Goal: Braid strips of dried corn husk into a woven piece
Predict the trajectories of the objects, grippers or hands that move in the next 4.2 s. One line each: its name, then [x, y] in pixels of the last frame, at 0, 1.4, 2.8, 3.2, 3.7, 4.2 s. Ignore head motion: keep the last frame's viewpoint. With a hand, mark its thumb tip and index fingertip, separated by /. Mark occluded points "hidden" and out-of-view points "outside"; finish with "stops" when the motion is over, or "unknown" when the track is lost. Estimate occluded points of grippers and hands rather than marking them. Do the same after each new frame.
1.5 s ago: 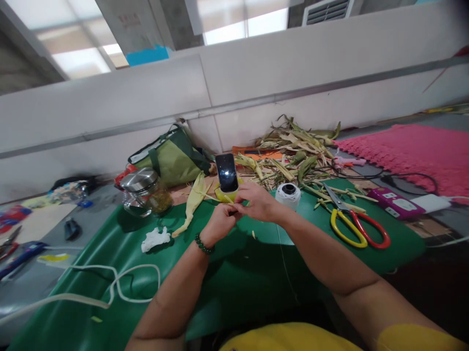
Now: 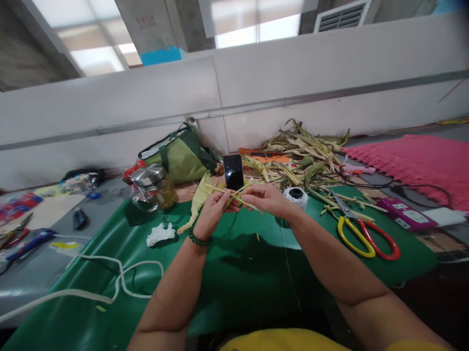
pale yellow corn husk strips: [234, 195] [236, 201] [236, 194] [234, 198] [236, 199] [249, 220]
left hand: [234, 188]/[237, 193] [243, 202]/[239, 201] [235, 195]/[240, 196] [235, 191]/[242, 200] [244, 201]/[242, 213] [255, 218]/[257, 224]
right hand: [239, 199]/[238, 203] [244, 202]/[244, 206] [240, 190]/[240, 194] [240, 189]/[243, 198] [244, 189]/[245, 197] [240, 206]/[249, 212]

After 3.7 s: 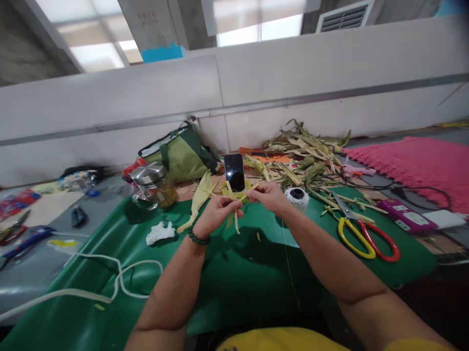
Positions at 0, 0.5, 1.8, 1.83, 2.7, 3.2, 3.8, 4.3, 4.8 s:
pale yellow corn husk strips: [237, 199] [250, 220] [237, 196] [238, 196] [234, 196] [236, 197] [237, 195] [244, 199] [240, 201]
left hand: [245, 201]/[243, 212] [256, 217]/[258, 224] [244, 196]/[239, 193] [244, 196]/[240, 193] [233, 187]/[239, 197] [243, 197]/[239, 204] [240, 193]/[237, 199] [250, 203]/[250, 210] [245, 196]/[245, 208]
right hand: [245, 188]/[246, 196] [241, 205]/[249, 211] [243, 193]/[244, 195] [244, 194]/[244, 196] [243, 200]/[241, 203] [243, 204]/[245, 209] [243, 203]/[243, 208] [243, 198]/[243, 197] [241, 192]/[247, 199]

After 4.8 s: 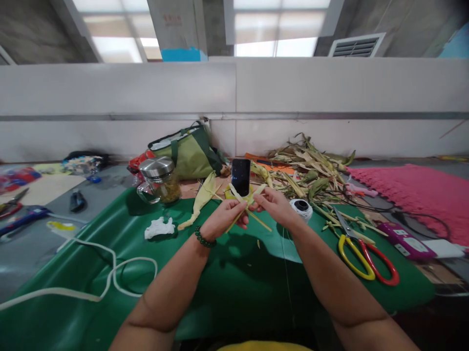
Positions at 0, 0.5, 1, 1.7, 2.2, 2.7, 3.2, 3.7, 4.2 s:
pale yellow corn husk strips: [247, 206] [245, 203] [249, 213] [253, 216] [249, 219] [249, 207] [244, 202] [239, 203] [245, 201]
left hand: [253, 201]/[251, 213] [251, 202]/[247, 209] [261, 225]/[255, 231] [260, 211]/[253, 223] [259, 217]/[251, 229] [255, 208]/[247, 221] [246, 198]/[245, 201] [247, 194]/[249, 204] [251, 203]/[255, 201]
right hand: [249, 197]/[253, 205] [249, 208]/[254, 217] [245, 210]/[253, 219] [255, 217]/[253, 214] [255, 213]/[257, 218] [252, 203]/[253, 195] [254, 199]/[251, 201] [246, 207]/[239, 208] [252, 205]/[245, 209]

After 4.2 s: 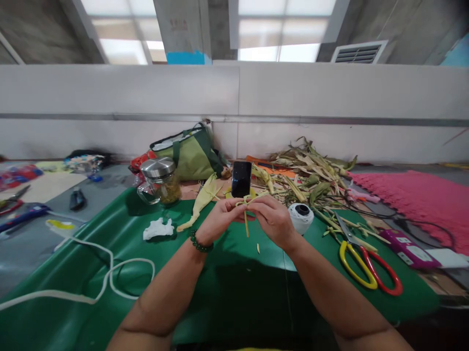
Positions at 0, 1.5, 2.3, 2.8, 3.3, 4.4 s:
left hand: [252, 206]/[255, 204] [249, 207]/[249, 203] [256, 209]/[254, 211] [259, 214]/[255, 221] [252, 217]/[254, 224] [243, 223]/[244, 227]
right hand: [253, 207]/[245, 212] [252, 209]/[252, 208] [253, 206]/[247, 207] [252, 201]/[249, 204] [253, 200]/[256, 211] [249, 215]/[246, 219]

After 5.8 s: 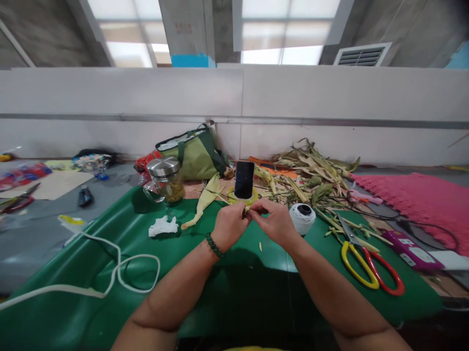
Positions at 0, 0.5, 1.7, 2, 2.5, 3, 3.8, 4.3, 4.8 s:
pale yellow corn husk strips: [247, 209] [247, 209] [256, 213] [251, 207] [257, 212] [252, 206] [255, 216] stops
left hand: [245, 213]/[245, 217] [245, 216]/[245, 220] [261, 220]/[260, 225] [259, 214]/[255, 218] [264, 222]/[259, 227] [267, 220]/[258, 214] [263, 212]/[261, 217] [265, 219]/[257, 220] [263, 218]/[249, 227]
right hand: [251, 211]/[249, 212] [252, 210]/[248, 213] [268, 194]/[260, 194] [257, 201]/[254, 210] [259, 204]/[263, 209] [253, 201]/[258, 208] [254, 202]/[257, 208] [256, 201]/[252, 193] [261, 194]/[259, 192]

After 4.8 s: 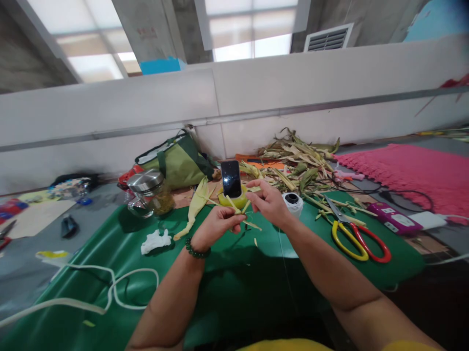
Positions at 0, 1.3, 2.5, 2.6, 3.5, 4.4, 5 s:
pale yellow corn husk strips: [240, 214] [242, 215] [224, 196] [224, 196] [235, 206] [246, 216] [243, 217]
left hand: [250, 216]/[239, 227] [251, 220]/[247, 228] [228, 195]/[225, 190] [227, 195]/[225, 190] [234, 198]/[239, 205] [255, 222]/[253, 224] [252, 218]/[250, 224]
right hand: [245, 193]/[244, 191] [241, 204]/[241, 201] [237, 217]/[248, 228] [239, 217]/[249, 228] [246, 191]/[251, 203] [242, 200]/[252, 212] [246, 195]/[253, 205]

